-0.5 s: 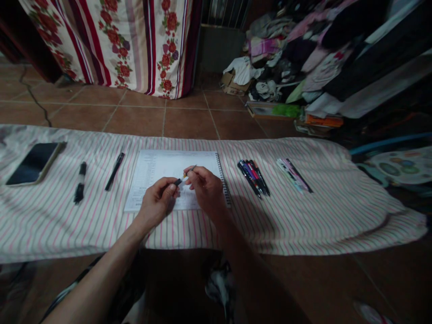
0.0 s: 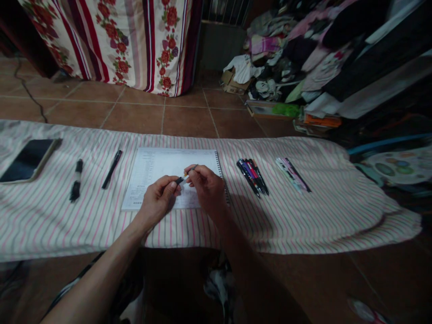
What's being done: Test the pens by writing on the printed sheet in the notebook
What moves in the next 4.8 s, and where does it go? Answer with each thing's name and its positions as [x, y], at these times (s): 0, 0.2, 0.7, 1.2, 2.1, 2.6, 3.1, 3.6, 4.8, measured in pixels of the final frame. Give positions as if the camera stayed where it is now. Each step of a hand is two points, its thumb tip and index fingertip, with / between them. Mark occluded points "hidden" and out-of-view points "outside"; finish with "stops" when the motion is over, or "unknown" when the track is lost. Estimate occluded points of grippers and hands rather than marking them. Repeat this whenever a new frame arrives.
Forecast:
right hand: [191, 171]/[185, 175] [191, 171]/[185, 176] [189, 172]/[184, 176] [198, 167]/[192, 169] [188, 172]/[186, 174] [189, 170]/[184, 172] [187, 172]/[182, 175] [191, 172]/[185, 177] [186, 172]/[182, 167]

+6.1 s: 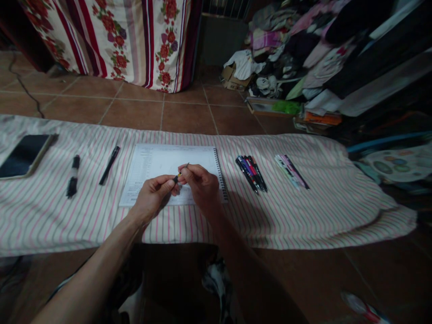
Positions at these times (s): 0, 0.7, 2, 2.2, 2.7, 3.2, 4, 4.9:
thin pen ink refill: [184, 170] [186, 170] [186, 171] [187, 171] [187, 171] [179, 162] [179, 164] [193, 174]
black pen tip section: hidden hidden hidden hidden hidden [207, 177] [205, 167] [210, 159]
left hand: [178, 182]/[180, 186] [178, 183]/[179, 185] [178, 181]/[180, 187] [177, 181]/[180, 184] [177, 181]/[179, 185] [174, 178]/[175, 176] [174, 181]/[173, 177] [183, 188]/[184, 187]
right hand: [185, 169]/[180, 172] [189, 168]/[184, 172] [189, 167]/[184, 170] [190, 168]/[185, 172] [189, 167]/[184, 169] [205, 165]/[204, 158] [204, 166]/[201, 165] [212, 158]/[212, 154]

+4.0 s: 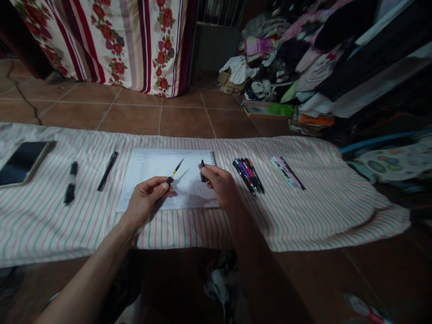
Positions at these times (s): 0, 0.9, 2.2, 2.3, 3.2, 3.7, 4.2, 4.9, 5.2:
black pen barrel: [166, 184] [177, 190] [177, 189] [177, 190] [178, 188] [178, 185] stops
thin pen ink refill: [177, 168] [190, 178] [189, 178] [189, 178] [187, 180] hidden hidden hidden hidden
black pen tip section: [203, 171] [207, 163] [202, 164] [202, 164] [196, 168] [189, 172] [187, 173] stops
left hand: [172, 185]/[171, 181] [181, 192]/[182, 191] [182, 192]/[182, 191] [181, 191]/[182, 190] [181, 190]/[182, 189] [180, 189]/[180, 188] [181, 188]/[180, 187] [178, 189]/[178, 188] [177, 189]/[178, 188]
right hand: [202, 169]/[199, 169] [209, 162]/[209, 158] [203, 165]/[202, 160] [203, 164]/[202, 160] [196, 168]/[194, 164] [188, 172]/[187, 169] [184, 176]/[186, 170] [180, 174]/[186, 178] [184, 175]/[180, 170]

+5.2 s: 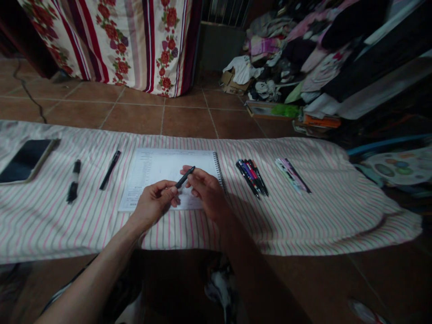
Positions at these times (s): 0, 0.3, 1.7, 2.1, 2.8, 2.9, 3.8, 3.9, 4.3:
black pen barrel: [178, 186] [178, 186] [177, 185] [176, 186] [187, 183] [187, 183] [185, 185] stops
left hand: [180, 189]/[180, 189] [181, 190]/[181, 188] [179, 188]/[179, 189] [179, 188]/[181, 192] [190, 186]/[191, 190] [190, 186]/[190, 189] [188, 187]/[187, 199] stops
right hand: [187, 175]/[183, 170] [183, 178]/[186, 180] [182, 176]/[182, 174] [184, 179]/[177, 173] [191, 174]/[187, 172] [190, 174]/[186, 172] [187, 174]/[181, 172] stops

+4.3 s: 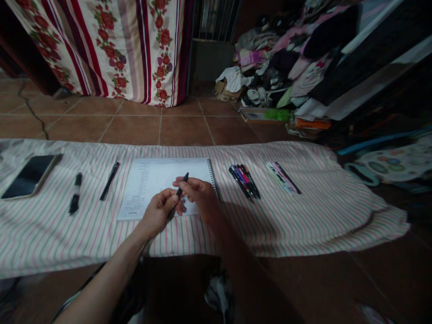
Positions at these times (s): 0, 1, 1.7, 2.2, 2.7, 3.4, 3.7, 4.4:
left hand: [182, 195]/[181, 203] [182, 195]/[178, 195] [182, 196]/[185, 200] [184, 195]/[182, 201] [184, 197]/[180, 198] stops

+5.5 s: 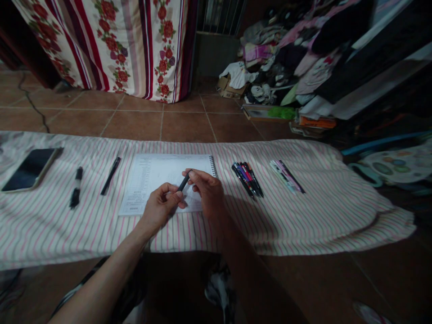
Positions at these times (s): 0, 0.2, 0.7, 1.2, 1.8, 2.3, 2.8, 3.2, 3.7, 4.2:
black pen barrel: [180, 188] [180, 188] [176, 188] [175, 189] [176, 189] [181, 189] [179, 190] [178, 188] [162, 183] [163, 183]
black pen tip section: [186, 179] [186, 178] [183, 180] [182, 181] [183, 181] [188, 180] [186, 178] [182, 173] [156, 173] [155, 171]
left hand: [185, 193]/[179, 193] [187, 193]/[181, 193] [184, 190]/[181, 190] [182, 190]/[181, 189] [182, 192]/[184, 194] [184, 192]/[187, 189] [184, 194]/[184, 193] [181, 189]/[180, 189] [161, 181]/[165, 176] [162, 181]/[166, 179]
right hand: [191, 172]/[185, 171] [191, 172]/[186, 171] [188, 174]/[182, 174] [188, 175]/[182, 175] [188, 175]/[182, 176] [192, 171]/[187, 174] [187, 177]/[185, 172] [186, 175]/[186, 166] [171, 203]/[169, 172] [170, 201]/[171, 179]

